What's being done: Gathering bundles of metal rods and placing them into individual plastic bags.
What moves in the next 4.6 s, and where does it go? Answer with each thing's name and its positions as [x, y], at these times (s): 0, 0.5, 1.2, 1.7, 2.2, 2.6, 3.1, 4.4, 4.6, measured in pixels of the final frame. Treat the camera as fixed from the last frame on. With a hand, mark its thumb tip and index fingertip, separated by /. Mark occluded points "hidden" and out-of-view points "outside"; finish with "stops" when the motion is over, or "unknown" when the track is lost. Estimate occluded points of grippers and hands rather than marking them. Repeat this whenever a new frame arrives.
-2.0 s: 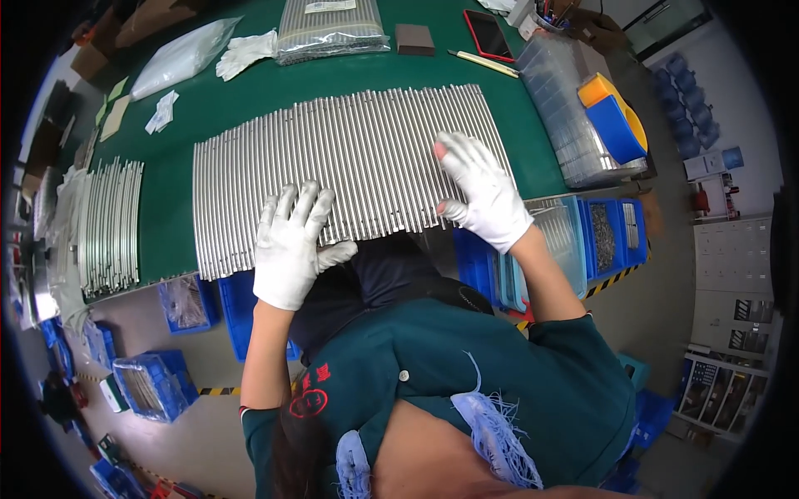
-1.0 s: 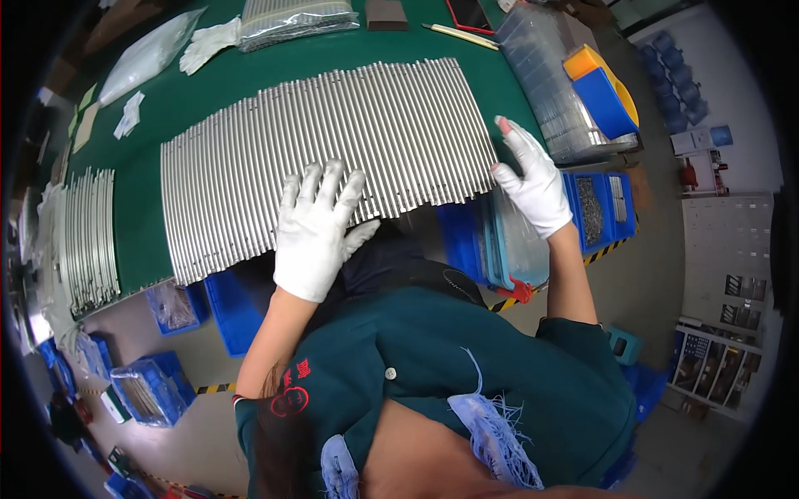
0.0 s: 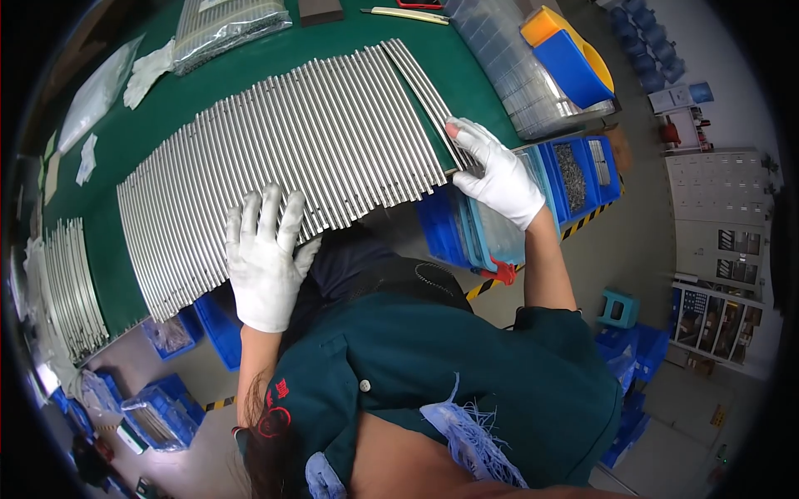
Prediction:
row of metal rods: [381, 125] [377, 126] [378, 126] [381, 123] [376, 125] [375, 123] [372, 121] [354, 124] [343, 127]
right hand: [458, 176]/[451, 127] [441, 187]/[427, 137] [418, 197]/[401, 147] [405, 197]/[387, 145] [389, 200]/[366, 154] [381, 206]/[357, 161] [364, 210]/[340, 164] [323, 225]/[290, 183] [323, 220]/[292, 197]

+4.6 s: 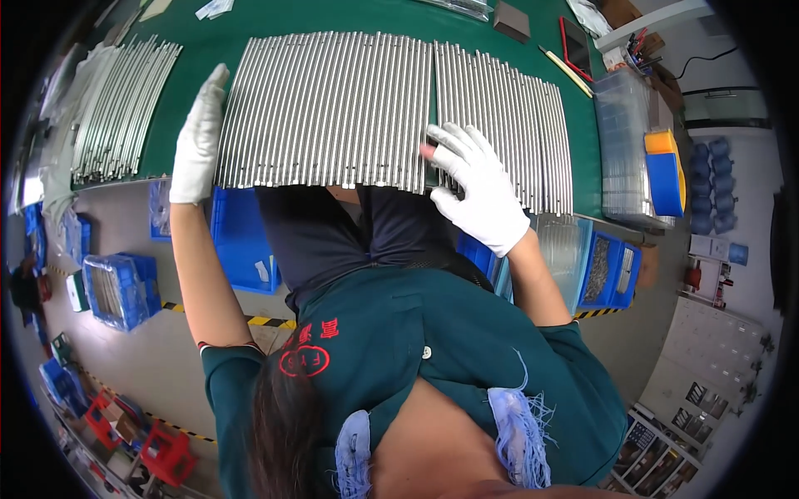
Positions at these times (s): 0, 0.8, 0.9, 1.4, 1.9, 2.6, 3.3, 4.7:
bundle of metal rods: [351, 110] [347, 105] [348, 104] [349, 103] [346, 107] [347, 108] [341, 108] [344, 89]
small group of metal rods: [248, 110] [252, 112] [253, 110] [252, 111] [251, 113] [253, 112] [252, 114] [271, 87]
left hand: [210, 95]/[221, 67] [177, 68]/[218, 53] [177, 68]/[222, 52] [182, 67]/[224, 50] [183, 67]/[228, 49] [185, 68]/[229, 48] [191, 63]/[232, 48] [310, 104]/[301, 66]
right hand: [442, 188]/[430, 154] [438, 166]/[415, 164] [438, 166]/[413, 162] [423, 158]/[393, 158] [405, 154]/[376, 152] [378, 156]/[349, 154] [358, 155]/[328, 154] [321, 154]/[304, 152]

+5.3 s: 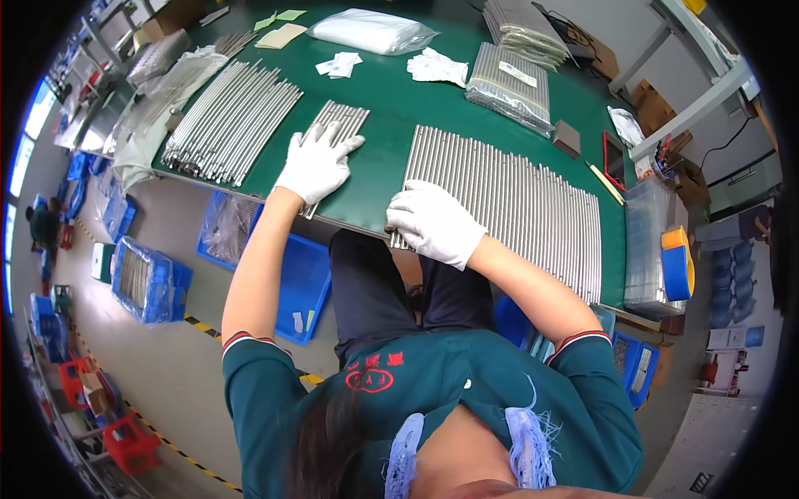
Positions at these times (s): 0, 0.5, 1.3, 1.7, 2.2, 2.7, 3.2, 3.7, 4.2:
small group of metal rods: [332, 140] [298, 135] [293, 149] stops
clear plastic bag: hidden hidden hidden hidden hidden [421, 8] outside [483, 71] [489, 161]
left hand: [341, 161]/[357, 137] [353, 146]/[347, 125] [471, 157]/[467, 139] [473, 156]/[470, 136] [471, 159]/[469, 139] [475, 154]/[469, 138] [472, 114]/[441, 60] [449, 61]/[432, 35] [454, 175]/[387, 111]
right hand: [402, 232]/[397, 226] [399, 227]/[394, 217] [412, 35]/[418, 42] [423, 36]/[414, 30] [403, 36]/[411, 37] outside outside [630, 112]/[603, 93] [472, 254]/[452, 257]

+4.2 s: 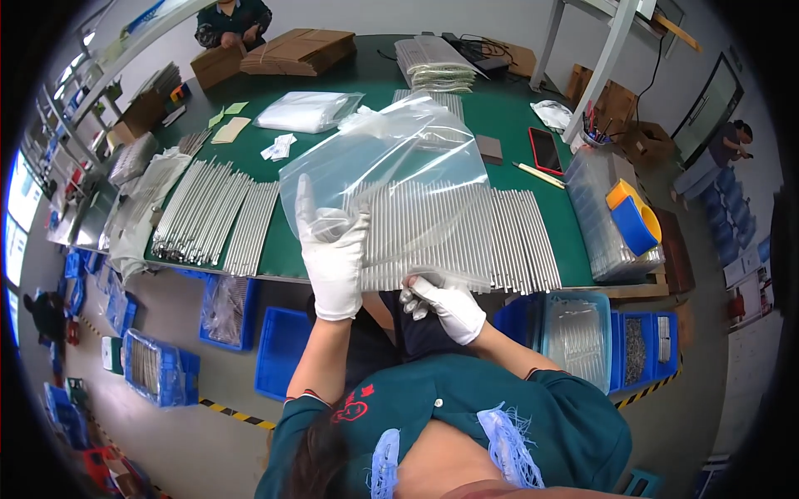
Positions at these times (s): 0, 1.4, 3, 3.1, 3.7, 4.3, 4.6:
bundle of metal rods: [399, 237] [399, 237] [399, 237] [399, 237] [399, 237] [395, 239] [402, 264]
clear plastic bag: [393, 193] [412, 238] [212, 206] [210, 208] [217, 221] stops
left hand: [365, 214]/[302, 179] [404, 299]/[408, 291] [188, 245]/[176, 228] [189, 249]/[178, 234] [354, 222]/[336, 185] [396, 190]/[388, 177] [394, 214]/[386, 195]
right hand: [410, 277]/[399, 286] [415, 301]/[418, 299] [475, 280]/[466, 250] [477, 279]/[468, 250] [407, 251]/[403, 216] [399, 187]/[404, 176] [399, 207]/[404, 195]

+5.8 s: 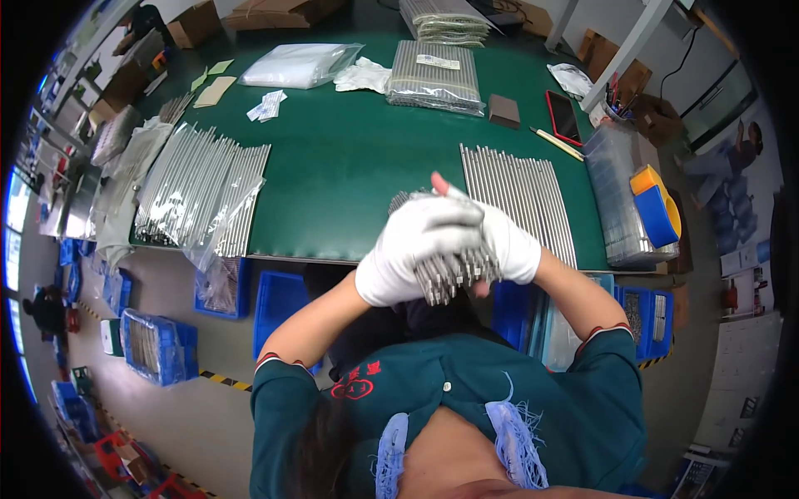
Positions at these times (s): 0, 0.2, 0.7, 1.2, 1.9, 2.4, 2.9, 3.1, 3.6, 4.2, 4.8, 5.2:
bundle of metal rods: [443, 256] [419, 130] [409, 146] [420, 159] [434, 209] [443, 213] [416, 331] [412, 303] [422, 295] [419, 301] [404, 302] [403, 302]
red air blow gun: hidden hidden hidden hidden hidden hidden hidden [548, 379] [548, 379] [546, 381] [556, 339] [515, 320]
left hand: [463, 265]/[477, 237] [441, 115]/[428, 94] [449, 160]/[423, 117] [449, 182]/[428, 145] [424, 195]/[396, 149] [410, 187]/[381, 149] [435, 297]/[439, 270] [412, 303]/[411, 290] [407, 298]/[411, 283] [401, 300]/[405, 284] [387, 303]/[404, 293] [388, 306]/[405, 297]
right hand: [463, 291]/[428, 188] [447, 125]/[404, 115] [392, 226]/[378, 185] [463, 216]/[458, 137] [349, 144]/[360, 144] [342, 147]/[339, 140] [413, 319]/[417, 304] [465, 332]/[462, 317] [521, 395]/[515, 406] [539, 383]/[545, 385] [551, 357]/[551, 328] [506, 341]/[509, 320]

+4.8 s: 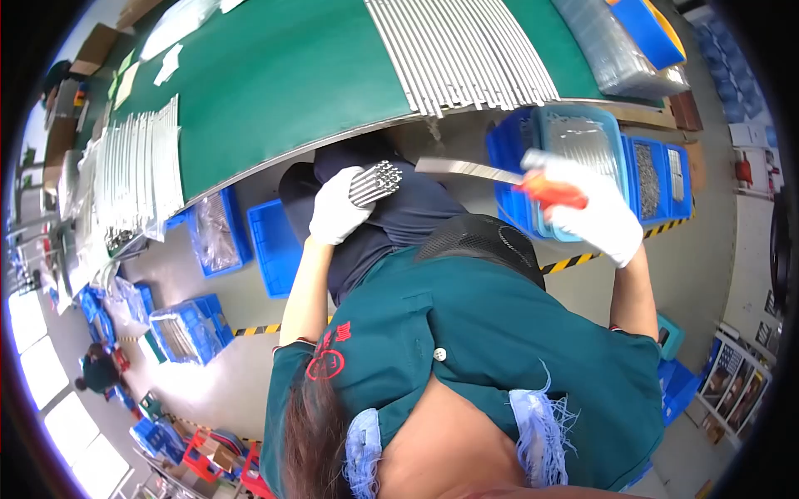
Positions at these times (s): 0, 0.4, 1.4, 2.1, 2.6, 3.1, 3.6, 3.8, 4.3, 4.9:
red air blow gun: [549, 191] [491, 175] [481, 178] [488, 169] [488, 177] [495, 166] [492, 178] [495, 178] [496, 182] [493, 185]
right hand: [547, 216]/[540, 178] [484, 203]/[488, 178] [478, 193]/[476, 177] [483, 192]/[481, 177] [487, 188]/[484, 173] [488, 189]/[485, 172] [489, 193]/[487, 181] [491, 196]/[488, 176] [493, 196]/[491, 179] [489, 202]/[485, 184]

